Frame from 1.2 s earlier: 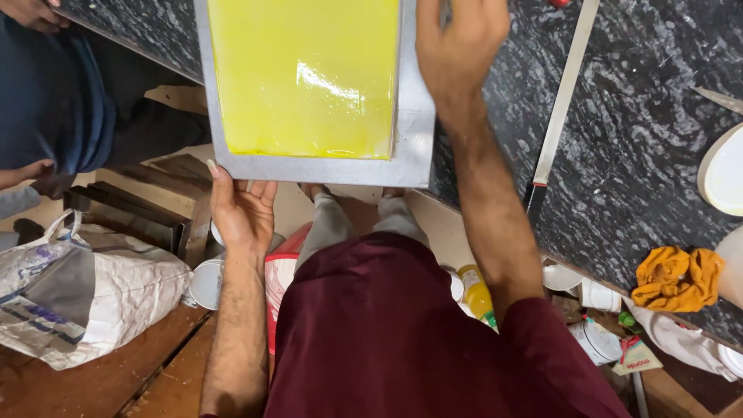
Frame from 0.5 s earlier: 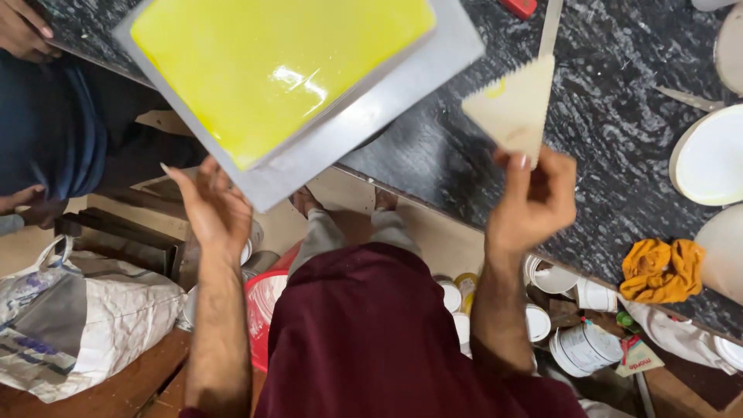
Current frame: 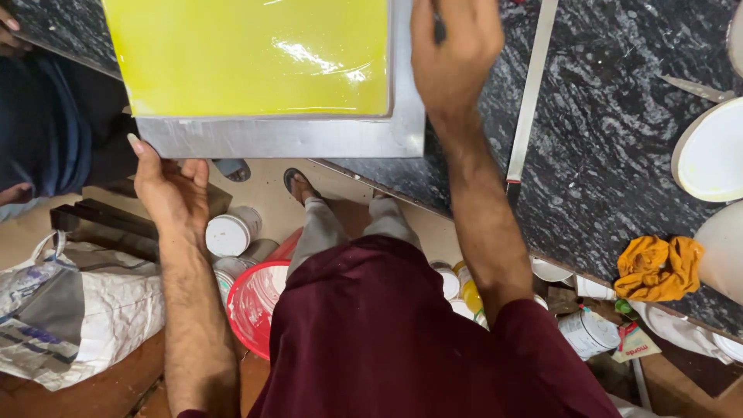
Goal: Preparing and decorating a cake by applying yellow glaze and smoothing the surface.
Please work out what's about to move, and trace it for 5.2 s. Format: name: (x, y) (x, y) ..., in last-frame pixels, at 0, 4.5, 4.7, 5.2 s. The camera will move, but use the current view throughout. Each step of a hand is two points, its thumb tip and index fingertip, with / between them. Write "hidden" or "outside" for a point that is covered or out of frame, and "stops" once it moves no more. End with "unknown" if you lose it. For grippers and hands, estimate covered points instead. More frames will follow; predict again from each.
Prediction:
yellow glazed cake on silver board: (258, 52) hidden (237, 14) (237, 14)
long knife with black handle: (529, 99) (529, 99) (529, 99) (394, 176)
right hand: outside (405, 314)/(405, 311) (419, 289)/(423, 282) (430, 188)/(452, 170)

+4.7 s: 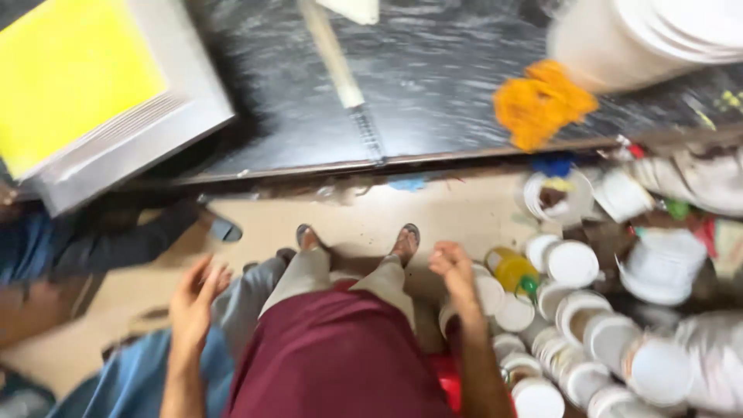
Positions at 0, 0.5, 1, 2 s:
yellow glazed cake on silver board: (79, 87) (79, 87) (65, 69) (62, 77)
long knife with black handle: (338, 67) (299, 20) (413, 95) (255, 27)
left hand: (214, 275)/(210, 259) (130, 245)/(122, 230) (88, 214)/(78, 189) (69, 201)/(78, 187)
right hand: (437, 256)/(438, 248) (340, 124)/(342, 88) (418, 149)/(428, 114) (137, 50)/(133, 50)

